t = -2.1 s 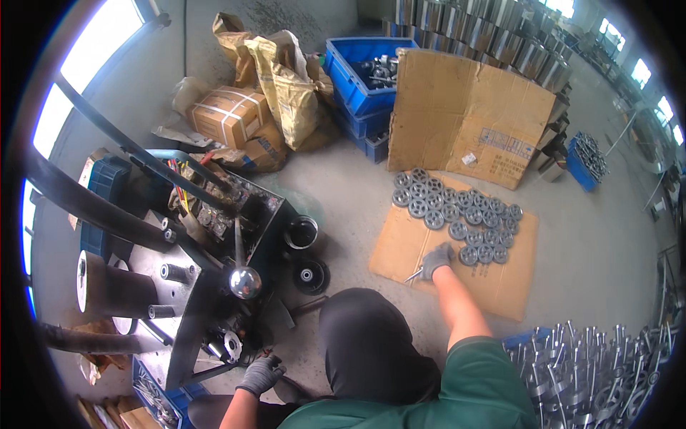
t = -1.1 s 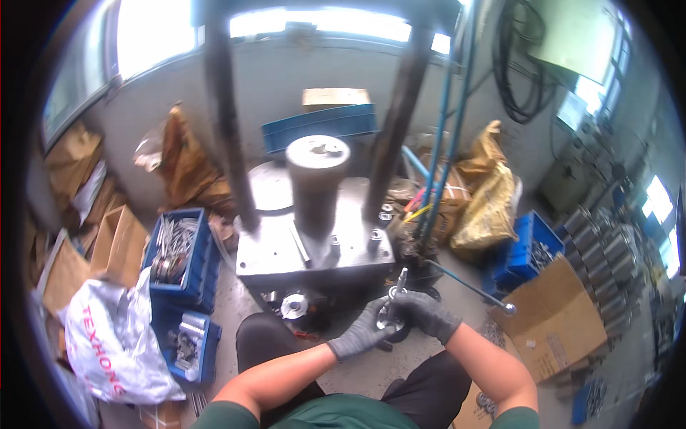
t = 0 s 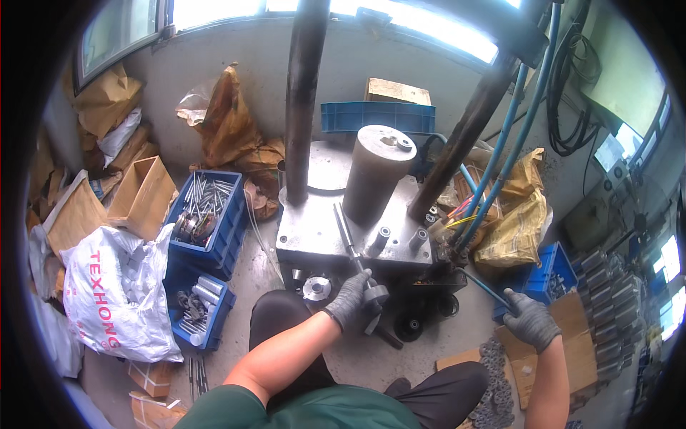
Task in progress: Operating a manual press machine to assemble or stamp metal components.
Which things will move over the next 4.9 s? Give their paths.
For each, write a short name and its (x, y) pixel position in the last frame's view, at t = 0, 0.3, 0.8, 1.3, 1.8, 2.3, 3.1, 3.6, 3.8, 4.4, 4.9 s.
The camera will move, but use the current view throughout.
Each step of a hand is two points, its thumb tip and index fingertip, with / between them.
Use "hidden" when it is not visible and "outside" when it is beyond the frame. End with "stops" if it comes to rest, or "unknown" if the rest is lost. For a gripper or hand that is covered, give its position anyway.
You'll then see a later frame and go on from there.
press lever with ball knob: (489, 290) (486, 288) (489, 290) (487, 287) (486, 296) (477, 311) (479, 312) (478, 310) (478, 311) (480, 308) (505, 264)
steel shaft with round gear: (369, 286) (364, 285) (375, 199) (385, 120) (384, 121) (392, 119) stops
long steel tube: (343, 226) (341, 219) (365, 137) (404, 70) (389, 67) (395, 74) (400, 72) stops
left hand: (367, 271)/(372, 282) (370, 274)/(371, 280) (386, 197)/(385, 180) (393, 118)/(390, 115) (393, 122)/(391, 117) (403, 114)/(395, 94) (401, 110)/(396, 101) (402, 109)/(397, 102) (404, 109)/(397, 104) (397, 117)/(396, 102) (397, 118)/(397, 105)
right hand: (510, 312)/(509, 291) (507, 315)/(501, 306) (501, 319)/(497, 316) (498, 317)/(492, 309) (489, 335)/(485, 326) (473, 359)/(473, 349) (478, 354)/(480, 354) (479, 350)/(483, 352) (478, 350)/(484, 354) (486, 349)/(484, 343) (544, 237)/(542, 227)

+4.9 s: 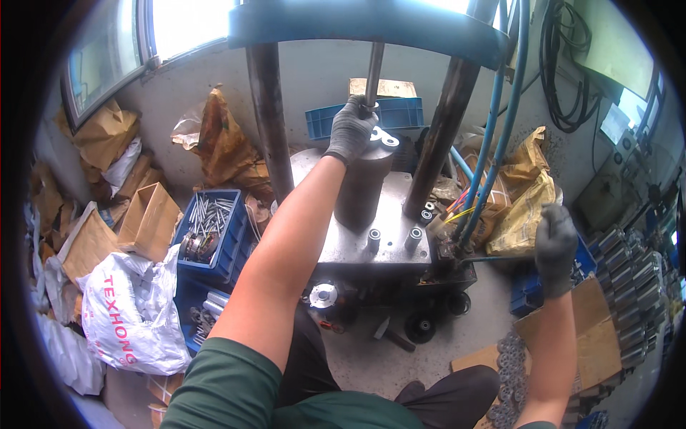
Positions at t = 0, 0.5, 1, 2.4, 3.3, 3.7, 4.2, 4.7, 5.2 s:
press lever with ball knob: (506, 257) (486, 309) (489, 307) (490, 304) (506, 240) (513, 240) (510, 239) (511, 250) (511, 299)
steel shaft with round gear: (369, 116) (369, 115) (371, 117) (368, 128) (364, 129) stops
small metal ring: hidden hidden hidden hidden hidden hidden hidden (370, 239) (418, 303)
left hand: (373, 116)/(371, 102) (374, 115)/(372, 102) (373, 117)/(372, 105) (366, 117)/(374, 111) (361, 111)/(369, 107) (354, 102)/(360, 102) (373, 232)/(375, 219) (374, 240)/(373, 236) (417, 299)/(421, 290)
right hand: (545, 223)/(542, 212) (489, 359)/(489, 353) (494, 353)/(493, 346) (499, 345)/(495, 338) (534, 187)/(534, 184) (520, 175)/(531, 191) (525, 186)/(529, 191) (537, 207)/(537, 206) (428, 336)/(434, 324)

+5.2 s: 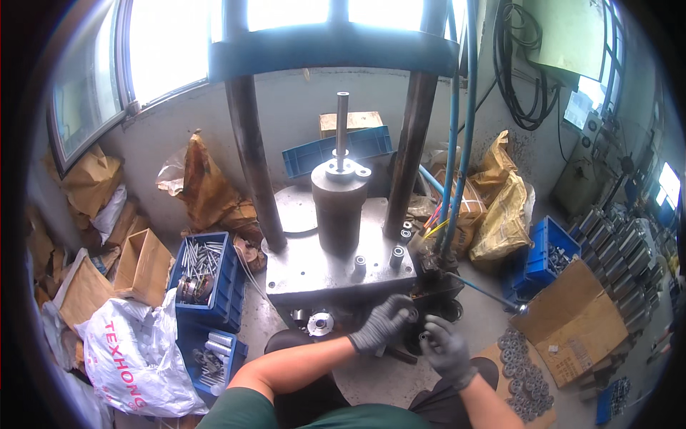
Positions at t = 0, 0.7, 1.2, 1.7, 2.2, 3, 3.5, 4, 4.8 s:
press lever with ball knob: (488, 294) (488, 294) (488, 294) (488, 294) (488, 294) (488, 294) (488, 283) (488, 271) (488, 246)
steel shaft with round gear: (340, 166) (340, 166) (337, 167) (343, 165) (346, 169) (341, 154) (352, 149) (346, 150) (360, 148)
long steel tube: (342, 122) (342, 122) (337, 125) (340, 125) (338, 127) (299, 115) (322, 101) (318, 102) (365, 89)
small metal ring: (411, 314) (400, 329) (401, 318) (361, 175) hidden hidden hidden hidden hidden
left hand: (409, 310)/(412, 302) (357, 215)/(358, 207) (347, 159)/(340, 152) (343, 163)/(339, 153) (344, 161)/(337, 145) (339, 138)/(333, 136) (350, 137)/(342, 131) (350, 136)/(342, 132) (366, 136)/(360, 126)
right hand: (425, 342)/(429, 330) (396, 335)/(404, 327) (392, 323)/(397, 316) (363, 184)/(363, 176) (357, 175)/(357, 168) (352, 176)/(362, 162) (443, 273)/(442, 267) (502, 256)/(503, 254) (498, 200)/(498, 193)

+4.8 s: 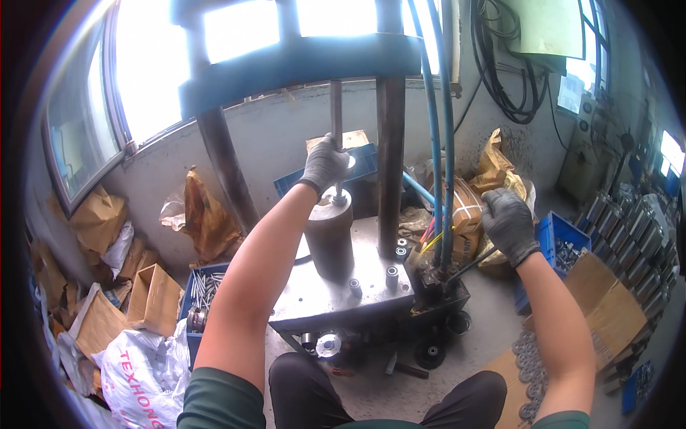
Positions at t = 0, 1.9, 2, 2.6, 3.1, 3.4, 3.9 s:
press lever with ball knob: (478, 260) (471, 318) (471, 312) (476, 270) (466, 305) (463, 301) (469, 313)
right hand: (487, 207)/(487, 199) (493, 357)/(490, 350) (497, 346)/(493, 341) (506, 221)/(503, 210) (496, 325)/(489, 313) (495, 320)/(489, 309) (491, 352)/(487, 342)

